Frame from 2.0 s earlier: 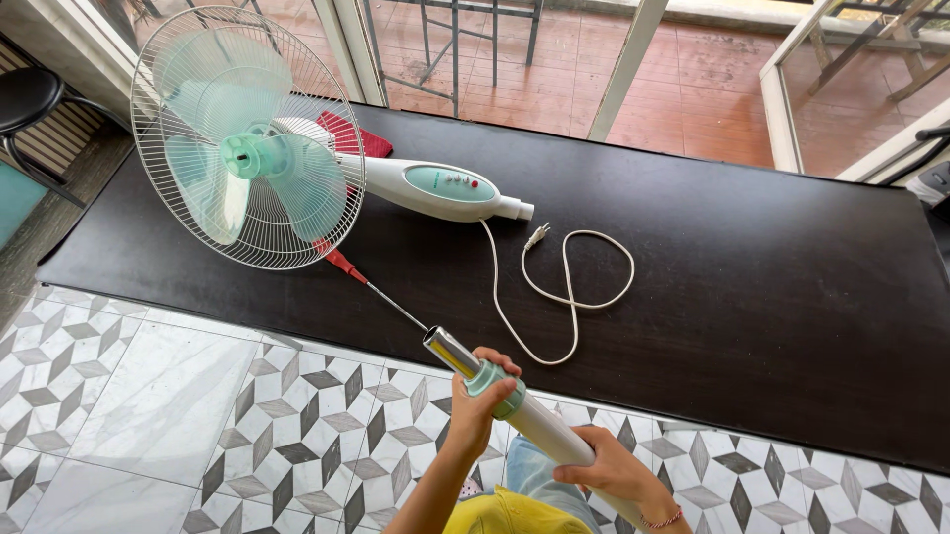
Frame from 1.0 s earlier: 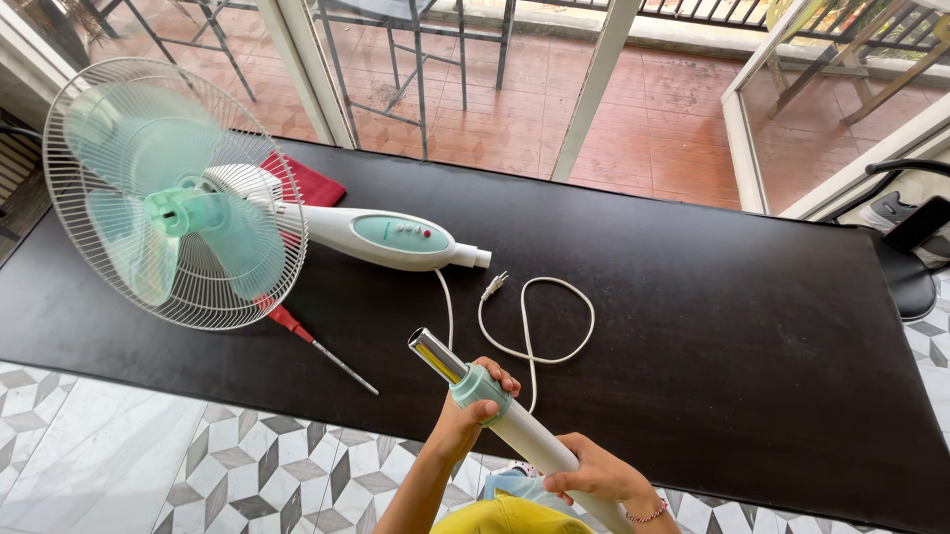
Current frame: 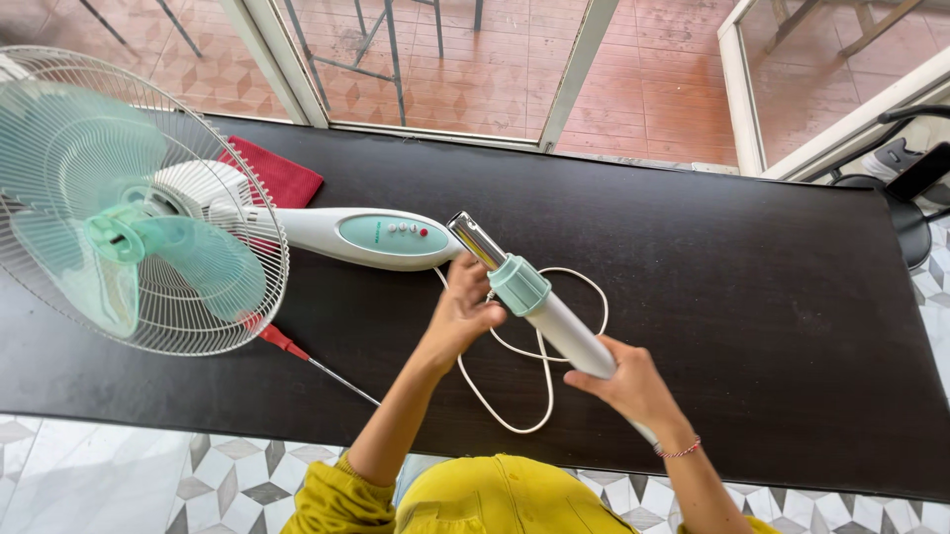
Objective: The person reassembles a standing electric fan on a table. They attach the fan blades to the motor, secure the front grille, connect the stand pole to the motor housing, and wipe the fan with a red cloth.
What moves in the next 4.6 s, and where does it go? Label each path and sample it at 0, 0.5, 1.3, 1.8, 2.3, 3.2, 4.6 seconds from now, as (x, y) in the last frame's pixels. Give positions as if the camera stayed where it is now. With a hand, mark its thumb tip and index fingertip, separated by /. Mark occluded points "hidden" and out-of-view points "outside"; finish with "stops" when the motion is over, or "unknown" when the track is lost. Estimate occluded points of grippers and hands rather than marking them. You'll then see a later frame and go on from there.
white stand pole with green collar: (564, 331) (573, 330) (572, 373) (618, 371) (651, 370) (590, 405) outside
left hand: (504, 313)/(480, 245) (457, 359)/(467, 288) (469, 401)/(475, 378) (520, 393)/(519, 357) (553, 408)/(548, 387) (503, 456)/(498, 428) outside
right hand: (565, 379)/(580, 356) (558, 342)/(576, 322) (565, 391)/(574, 362) (617, 388)/(623, 365) (654, 380)/(659, 357) (601, 408)/(603, 393) outside

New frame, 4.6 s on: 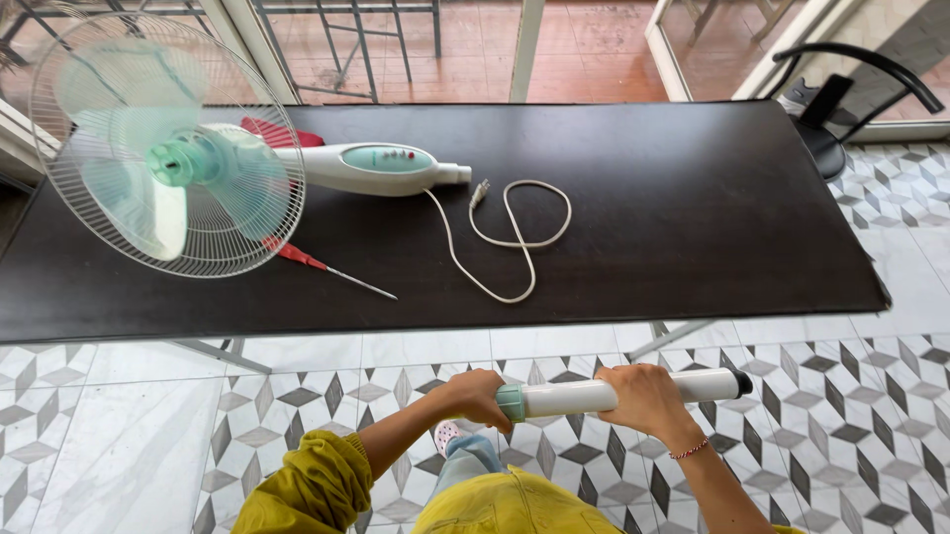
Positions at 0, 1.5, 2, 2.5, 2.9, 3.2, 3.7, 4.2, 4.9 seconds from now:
white stand pole with green collar: (589, 396) (561, 310) (542, 304) (564, 281) (597, 245) (601, 233) (600, 242) (598, 241) (595, 230)
left hand: (503, 434)/(498, 418) (472, 347)/(470, 321) (464, 334)/(460, 304) (499, 321)/(494, 300) (540, 269)/(537, 245) (544, 273)/(538, 252) (538, 265)/(537, 240) (534, 269)/(528, 247) (530, 242)/(529, 221)
right hand: (602, 405)/(605, 392) (561, 307)/(570, 301) (541, 312)/(546, 298) (567, 286)/(572, 275) (605, 253)/(608, 243) (599, 228)/(610, 223) (607, 253)/(608, 242) (600, 253)/(598, 240) (600, 243)/(601, 233)

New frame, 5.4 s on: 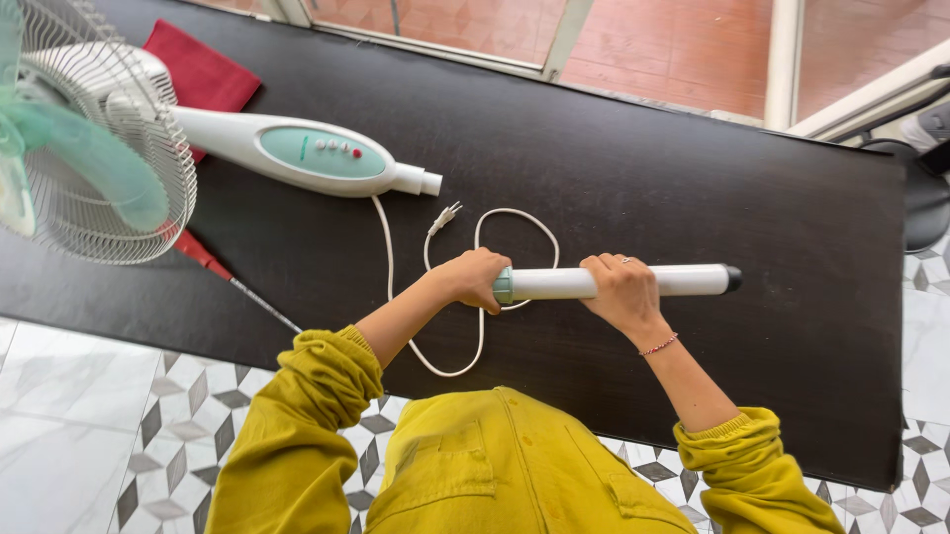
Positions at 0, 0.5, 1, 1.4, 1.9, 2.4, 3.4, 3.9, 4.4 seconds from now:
white stand pole with green collar: (585, 283) (569, 302) (544, 312) (521, 322) (505, 334) (538, 317) (579, 267) (581, 266) (568, 266)
left hand: (493, 310)/(502, 277) (486, 280)/(499, 252) (452, 312)/(460, 277) (417, 320)/(426, 289) (425, 282)/(438, 266) (443, 293)/(450, 266) (490, 268)/(499, 237) (497, 280)/(496, 245) (448, 283)/(474, 206)
right hand: (577, 282)/(586, 272) (569, 327)/(577, 311) (550, 333)/(555, 315) (521, 320)/(527, 313) (505, 360)/(516, 337) (537, 332)/(551, 317) (577, 281)/(592, 266) (586, 282)/(590, 268) (568, 287)/(572, 267)

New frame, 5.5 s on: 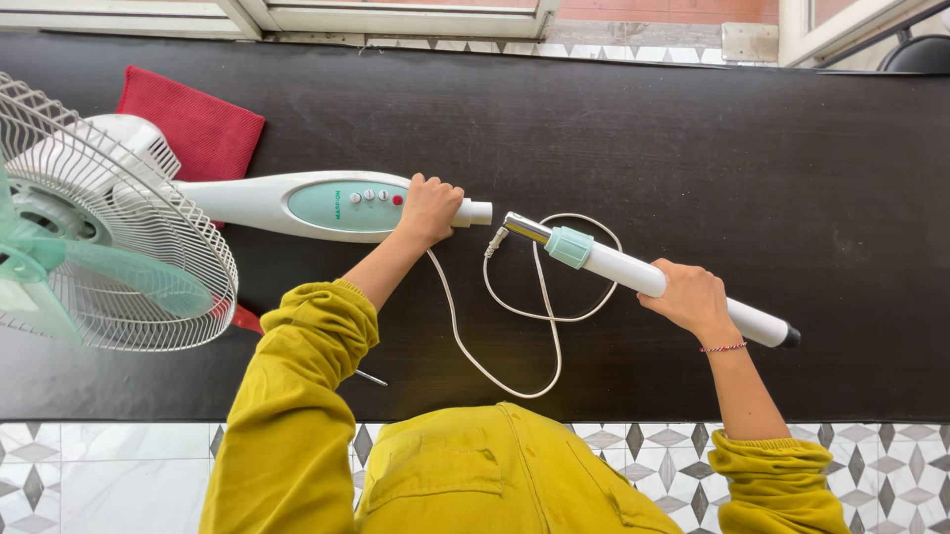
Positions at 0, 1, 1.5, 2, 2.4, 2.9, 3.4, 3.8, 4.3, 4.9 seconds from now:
white stand pole with green collar: (647, 279) (619, 249) (625, 225) (621, 218) (620, 210) (618, 217) stops
white and green fan head with control body: (131, 200) (100, 207) (103, 205) stops
right hand: (643, 292)/(649, 279) (611, 264)/(613, 247) (612, 235)/(616, 221) (602, 224)/(610, 210) (590, 214)/(610, 199) (604, 230)/(609, 215) (602, 230)/(609, 219) (604, 233)/(612, 221) (598, 225)/(608, 216) (595, 217)/(604, 208)

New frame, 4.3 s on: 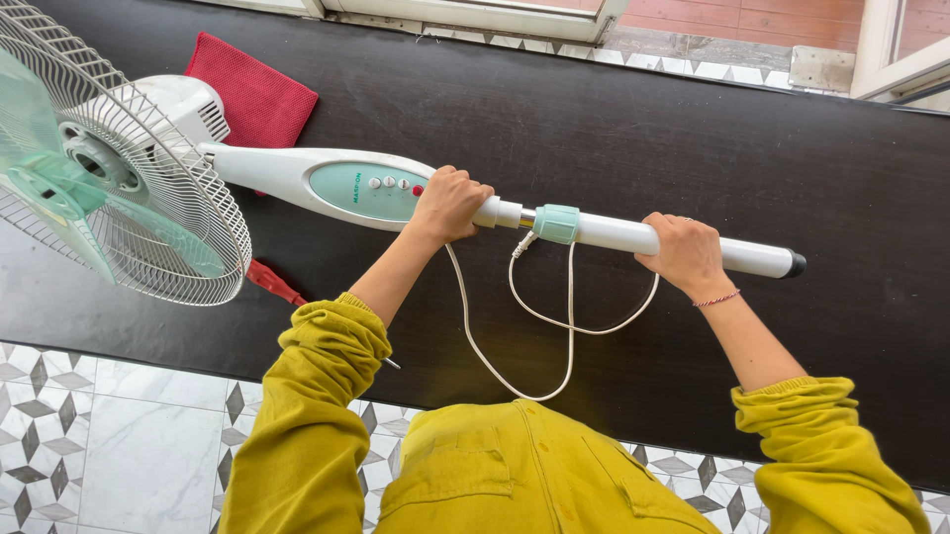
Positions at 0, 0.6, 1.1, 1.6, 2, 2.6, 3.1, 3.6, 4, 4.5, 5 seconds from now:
white stand pole with green collar: (656, 240) (651, 238) (652, 244) (640, 249) (638, 245) (639, 247) (637, 234) stops
right hand: (636, 241)/(648, 233) (635, 232)/(645, 224) (634, 259)/(638, 241) (624, 270)/(620, 249) (621, 269)/(613, 239) (602, 270)/(606, 253) (586, 238)/(597, 217) (590, 244)/(595, 203) (591, 249)/(589, 224) (582, 249)/(583, 217) (578, 240)/(582, 206)

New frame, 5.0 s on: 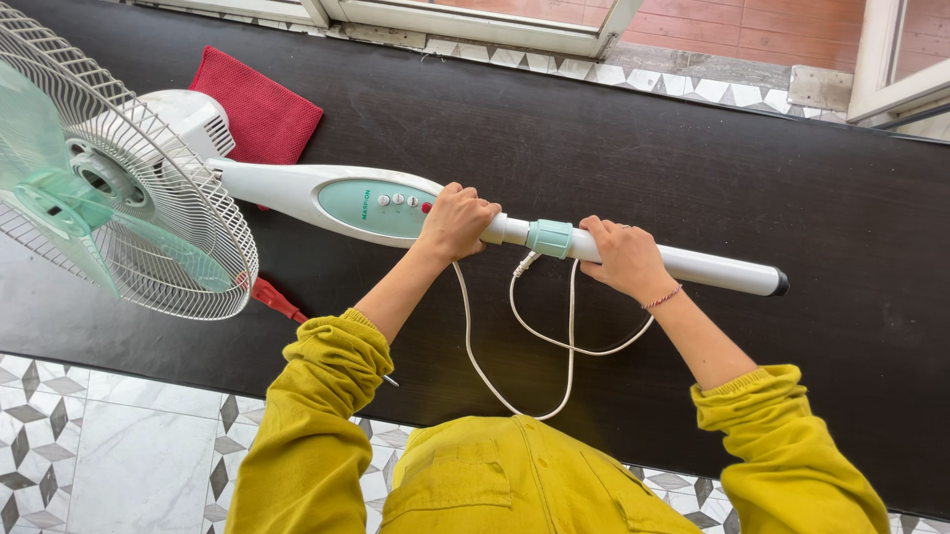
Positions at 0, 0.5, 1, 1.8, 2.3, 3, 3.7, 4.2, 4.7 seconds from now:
white stand pole with green collar: (643, 257) (648, 253) (646, 255) (642, 254) (641, 253) (645, 254) (627, 242) (619, 240) (619, 240)
white power cord with plug: (572, 347) (572, 347) (572, 347) (572, 347) (572, 347) (572, 347) (572, 347) (572, 354) (572, 369)
left hand: (482, 237)/(489, 216) (480, 232)/(492, 209) (476, 234)/(492, 207) (479, 239)/(488, 215) (482, 234)/(492, 208) (480, 238)/(490, 215) (490, 213)/(499, 203) (471, 270)/(486, 253) (428, 354)/(431, 345)
right hand: (580, 260)/(585, 227) (582, 250)/(588, 224) (586, 247)/(589, 218) (580, 261)/(576, 230) (579, 269)/(570, 245) (579, 273)/(567, 250) (569, 248)/(572, 207) (514, 317)/(515, 292) (530, 368)/(528, 341)

